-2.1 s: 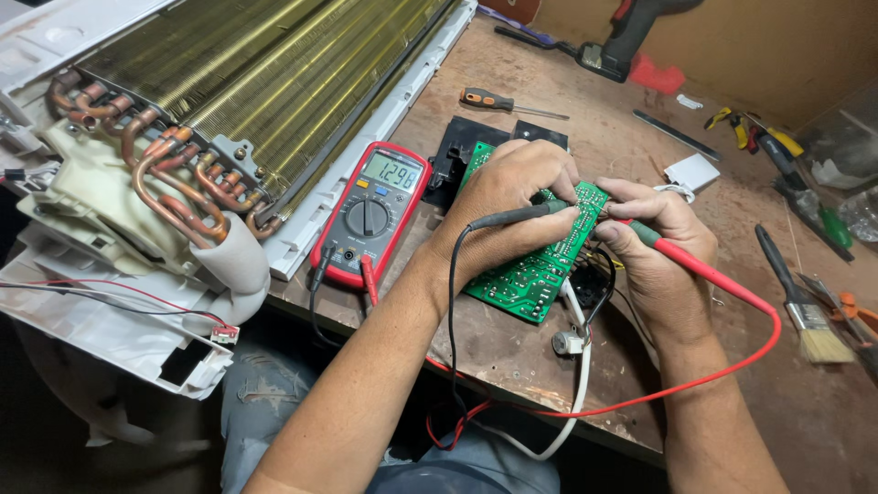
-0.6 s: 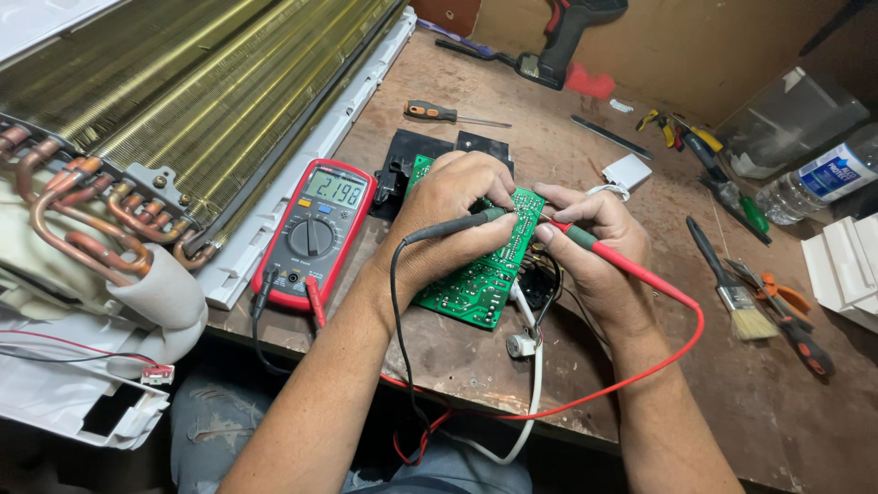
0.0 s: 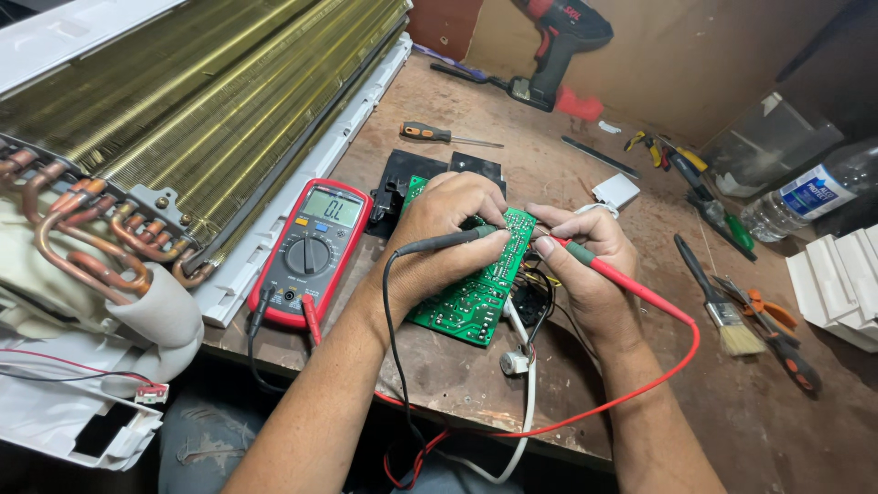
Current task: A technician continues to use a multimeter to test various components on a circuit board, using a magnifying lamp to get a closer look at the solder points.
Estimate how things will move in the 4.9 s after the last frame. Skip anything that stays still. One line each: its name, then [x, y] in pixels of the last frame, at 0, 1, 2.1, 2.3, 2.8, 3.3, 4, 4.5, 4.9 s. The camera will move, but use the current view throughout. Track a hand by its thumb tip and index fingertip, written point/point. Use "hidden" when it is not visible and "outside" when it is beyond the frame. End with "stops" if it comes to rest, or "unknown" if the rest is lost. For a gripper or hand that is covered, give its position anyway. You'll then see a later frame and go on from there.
red multimeter probe: [605, 269] [595, 276] stops
left hand: [510, 233]/[500, 230] [506, 242]/[497, 240] [508, 244]/[497, 238] [506, 242]/[498, 239] [499, 252]/[490, 241] [495, 251]/[491, 241] [497, 250]/[489, 242] [497, 251]/[489, 243] [501, 237]/[493, 233]
right hand: [538, 238]/[557, 235] [527, 253]/[547, 248] [526, 254]/[545, 249] [525, 255]/[546, 250] [524, 258]/[541, 250] [523, 259]/[540, 249] [523, 258]/[540, 249] stops

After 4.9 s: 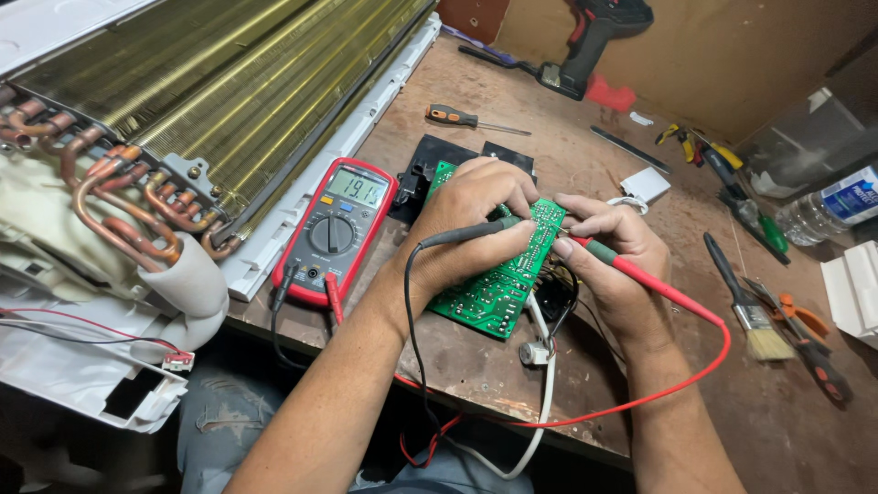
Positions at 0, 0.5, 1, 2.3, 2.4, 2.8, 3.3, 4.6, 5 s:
red multimeter probe: [626, 266] [634, 271] [652, 280] outside [517, 490] [496, 482] outside [453, 489] outside
black multimeter probe: [472, 232] [477, 252] [472, 282] [452, 438] [453, 433] [459, 417] [423, 407] [425, 484] [433, 486]
left hand: [532, 225]/[524, 220] [541, 226]/[530, 225] [549, 238]/[539, 226] [444, 466]/[480, 410] [441, 474]/[475, 410] outside/[428, 373] [431, 427]/[434, 376] outside/[487, 464] outside
right hand: [555, 241]/[575, 236] [564, 241]/[584, 231] [585, 245]/[593, 224] [450, 472]/[438, 442] [459, 459]/[464, 450] [463, 442]/[470, 406] [415, 487]/[437, 405] [517, 436]/[528, 400] [478, 475]/[476, 468]

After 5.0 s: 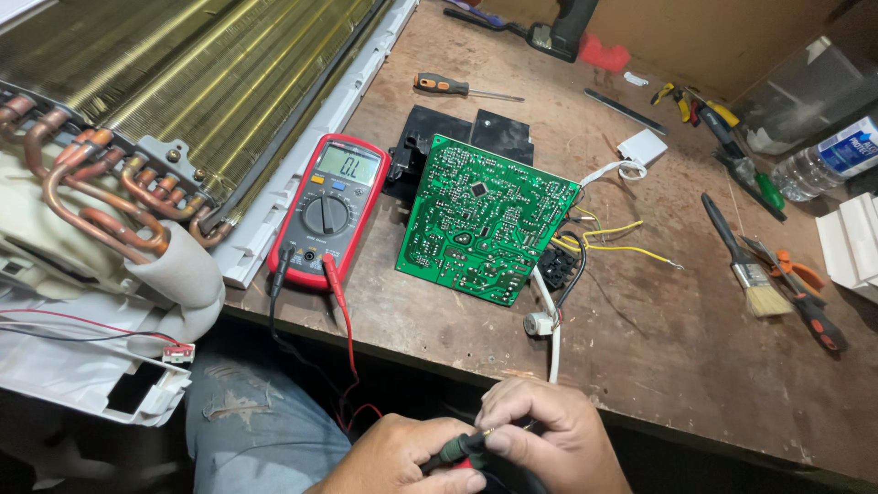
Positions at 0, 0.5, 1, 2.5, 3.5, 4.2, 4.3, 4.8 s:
red multimeter probe: [462, 468] [465, 470] [459, 414] [622, 376] [610, 198] [590, 216] [588, 216] [578, 208]
black multimeter probe: [446, 453] [448, 458] [445, 417] [382, 363] [465, 216] [457, 211] stops
green circuit board: [484, 218] [484, 218] [484, 218] [484, 218] [498, 214] [495, 204] [495, 202] [489, 207]
left hand: [479, 480]/[470, 469] [477, 489]/[476, 466] [473, 433]/[478, 361] [393, 384]/[424, 353] [503, 219]/[482, 154] [505, 222]/[467, 149] [506, 220]/[467, 148] [503, 219]/[459, 151]
right hand: [490, 439]/[488, 433] [509, 424]/[505, 432] [481, 437]/[472, 401] [611, 393]/[605, 343] [568, 199]/[591, 162] [559, 200]/[574, 171] [555, 200]/[575, 167] [549, 195]/[567, 154]

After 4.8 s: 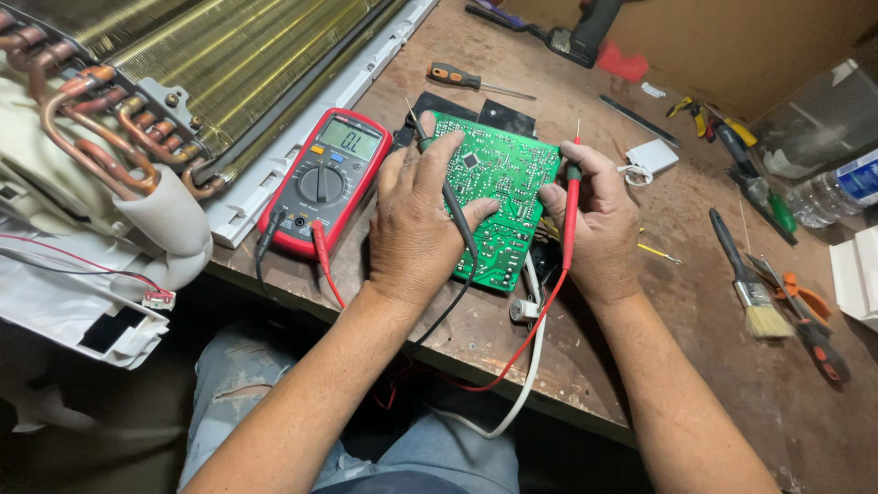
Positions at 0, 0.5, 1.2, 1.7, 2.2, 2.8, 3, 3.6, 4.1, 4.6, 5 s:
black multimeter probe: [449, 195] [452, 202] [452, 206] [449, 209] [450, 210] [449, 211] [449, 212] [449, 212] [446, 211] [330, 269] [319, 223]
left hand: [495, 208]/[455, 134] [495, 213]/[456, 137] [496, 219]/[456, 138] [494, 216]/[450, 140] [494, 217]/[453, 141] [492, 220]/[452, 143] [492, 218]/[451, 142] [489, 213]/[452, 143] [470, 180]/[441, 127] [347, 223]/[340, 199] [310, 202]/[324, 172]
right hand: [543, 188]/[565, 149] [543, 193]/[566, 153] [546, 200]/[568, 157] [543, 198]/[566, 153] [545, 199]/[566, 153] [545, 200]/[567, 153] [544, 200]/[567, 153] [546, 200]/[568, 154] [546, 199]/[573, 151] [547, 205]/[573, 157] [545, 208]/[572, 157]

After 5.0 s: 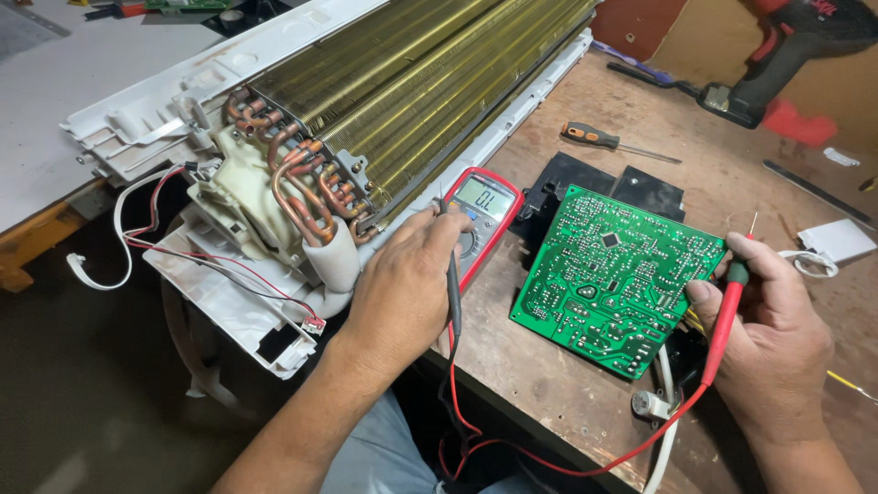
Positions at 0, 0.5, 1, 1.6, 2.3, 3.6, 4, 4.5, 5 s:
black multimeter probe: [451, 274] [465, 254] [460, 253] stops
left hand: [447, 254]/[464, 228] [443, 249]/[468, 219] [444, 245]/[466, 210] [441, 248]/[466, 212] [456, 239]/[466, 208] [456, 238]/[467, 208] [454, 238]/[467, 207] [459, 237]/[465, 208] [461, 237]/[467, 207]

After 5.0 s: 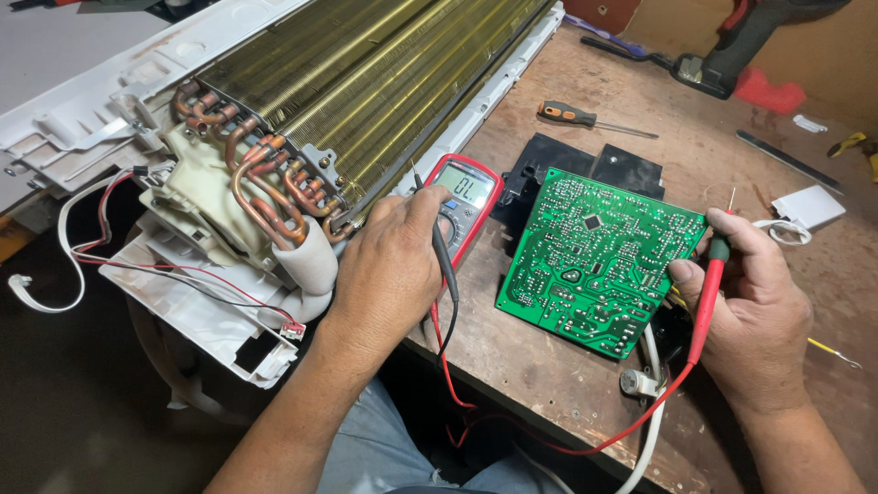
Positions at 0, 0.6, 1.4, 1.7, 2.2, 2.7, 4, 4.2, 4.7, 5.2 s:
red multimeter probe: [711, 284] [710, 285] [711, 291] [709, 298] [713, 289] [716, 285] [790, 316] [785, 314] [789, 319] [794, 317]
black multimeter probe: [438, 242] [440, 246] [422, 255] [455, 308] [604, 268] [624, 243] [615, 242] [614, 241] [611, 249] [608, 250]
green circuit board: [598, 261] [599, 260] [597, 265] [594, 271] [608, 256] [613, 261] stops
left hand: [441, 227]/[445, 195] [441, 228]/[447, 199] [444, 228]/[435, 172] [485, 311]/[496, 238] [671, 248]/[666, 207] [699, 233]/[676, 197] [690, 247]/[671, 230] [691, 247]/[670, 230] [695, 249]/[678, 228] [687, 244]/[689, 210]
right hand: [673, 265]/[716, 214] [674, 266]/[717, 214] [672, 274]/[716, 221] [672, 282]/[713, 228] [676, 271]/[715, 220] [685, 264]/[719, 213] [723, 273]/[723, 253] [720, 276]/[722, 254] [725, 275]/[717, 257] [731, 275]/[718, 256]

